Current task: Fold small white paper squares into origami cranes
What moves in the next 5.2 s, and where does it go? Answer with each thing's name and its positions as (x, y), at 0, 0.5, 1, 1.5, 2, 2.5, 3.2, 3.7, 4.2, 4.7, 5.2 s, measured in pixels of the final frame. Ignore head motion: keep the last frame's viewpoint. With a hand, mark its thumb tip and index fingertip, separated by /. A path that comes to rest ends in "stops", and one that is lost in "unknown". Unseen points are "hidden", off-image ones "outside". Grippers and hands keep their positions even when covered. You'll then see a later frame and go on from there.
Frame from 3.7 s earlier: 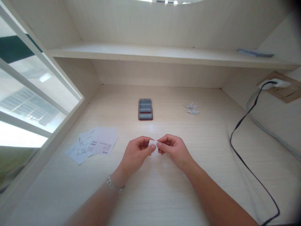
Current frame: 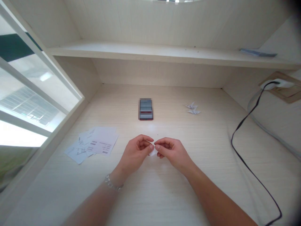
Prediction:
small folded white paper: (153, 150) (153, 147) (153, 147) (153, 147) (153, 144) (152, 143) (151, 143) (152, 144) (154, 146) (154, 151) (153, 156)
left hand: (154, 146)/(154, 142) (156, 151)/(154, 139) (156, 151)/(154, 138) (152, 143)/(154, 139) (152, 144)/(149, 137) (150, 142)/(146, 136) (150, 142)/(146, 136) (151, 143)/(147, 136) (153, 145)/(151, 139) (154, 146)/(154, 142) (151, 152)/(156, 157)
right hand: (156, 147)/(154, 146) (157, 145)/(156, 146) (157, 145)/(155, 146) (157, 145)/(155, 146) (159, 142)/(158, 146) (161, 139)/(159, 145) (160, 141)/(159, 146) (161, 140)/(161, 146) (157, 144)/(157, 149) (157, 147)/(158, 152) (157, 152)/(156, 156)

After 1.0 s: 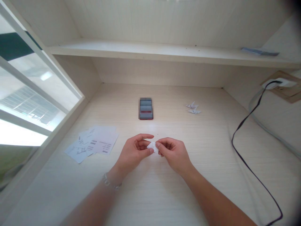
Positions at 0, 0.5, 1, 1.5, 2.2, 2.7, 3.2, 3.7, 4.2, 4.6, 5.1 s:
small folded white paper: (153, 147) (152, 147) (153, 144) (152, 143) (151, 143) (152, 143) (153, 145) (154, 150) (153, 156) (154, 151) (154, 149)
left hand: (156, 150)/(154, 138) (152, 143)/(153, 138) (151, 143)/(149, 137) (149, 142)/(146, 136) (149, 141)/(146, 136) (151, 142)/(147, 136) (153, 145)/(151, 138) (153, 146)/(154, 142) (151, 152)/(155, 156) (151, 148)/(153, 147) (153, 142)/(154, 145)
right hand: (157, 144)/(155, 146) (157, 145)/(155, 146) (159, 141)/(157, 146) (161, 139)/(159, 144) (160, 141)/(159, 145) (161, 139)/(161, 146) (157, 144)/(157, 148) (156, 147)/(158, 152) (156, 152)/(156, 156) (159, 147)/(159, 151) (157, 145)/(155, 149)

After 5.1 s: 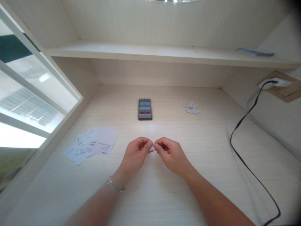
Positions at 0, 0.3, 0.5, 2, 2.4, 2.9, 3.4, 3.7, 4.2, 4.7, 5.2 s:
small folded white paper: (153, 149) (152, 151) (153, 152) (151, 149) (151, 148) (150, 148) (151, 148) (151, 148) (153, 159) (162, 146) (157, 151)
left hand: (152, 143)/(153, 145) (153, 146)/(154, 150) (153, 147)/(154, 151) (153, 147)/(153, 149) (153, 147)/(154, 149) (153, 146)/(154, 148) (154, 146)/(154, 147) (154, 145)/(155, 146) (153, 152)/(156, 155) (150, 150)/(153, 151) (158, 149)/(160, 153)
right hand: (156, 145)/(154, 149) (156, 149)/(154, 152) (157, 151)/(156, 152) (158, 148)/(156, 150) (159, 149)/(156, 151) (157, 147)/(157, 149) (157, 146)/(157, 149) (157, 144)/(156, 147) (158, 150)/(158, 154) (168, 142)/(169, 146) (158, 145)/(159, 148)

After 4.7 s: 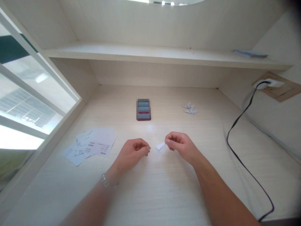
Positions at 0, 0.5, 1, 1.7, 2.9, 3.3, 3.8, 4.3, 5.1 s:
small folded white paper: (160, 146) (155, 151) (154, 155) (156, 148) (154, 140) (153, 143) (154, 144) (155, 145) (154, 147)
left hand: (149, 149)/(151, 151) (157, 148)/(159, 152) (154, 149)/(156, 154) (155, 153)/(158, 144) (152, 142)/(154, 144) (153, 144)/(152, 135) (151, 142)/(151, 139) (152, 144)/(152, 140) (154, 147)/(156, 143)
right hand: (166, 141)/(167, 145) (157, 144)/(157, 147) (156, 147)/(156, 151) (159, 141)/(159, 145) (157, 136)/(156, 139) (158, 140)/(156, 141) (157, 139)/(156, 138) (158, 140)/(157, 140) (156, 142)/(157, 139)

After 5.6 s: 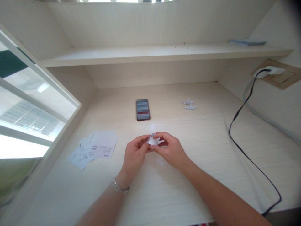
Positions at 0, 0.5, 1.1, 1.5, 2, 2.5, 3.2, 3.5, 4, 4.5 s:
small folded white paper: (154, 140) (155, 139) (152, 141) (151, 143) (149, 145) (151, 144) (149, 144) (149, 143) (150, 145) (152, 144)
right hand: (153, 147)/(153, 138) (157, 141)/(155, 135) (157, 142)/(154, 140) (157, 145)/(150, 142) (157, 150)/(150, 147) (160, 137)/(156, 134) (155, 145)/(154, 144) (154, 142)/(151, 139) (154, 145)/(151, 139) (156, 141)/(152, 139)

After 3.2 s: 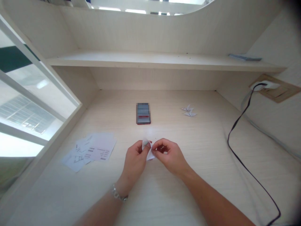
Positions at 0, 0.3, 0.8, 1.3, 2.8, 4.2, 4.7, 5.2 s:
small folded white paper: (149, 149) (149, 149) (149, 150) (152, 149) (152, 154) (153, 156) (153, 157) (154, 158)
left hand: (150, 144)/(152, 145) (152, 144)/(154, 145) (152, 146)/(155, 146) (154, 148)/(157, 143) (155, 152)/(157, 156) (155, 154)/(157, 157) (155, 155)/(157, 158) (155, 156)/(158, 160)
right hand: (154, 151)/(153, 150) (154, 147)/(150, 143) (154, 150)/(151, 144) (156, 146)/(152, 144) (154, 147)/(152, 146) (155, 146)/(154, 146) stops

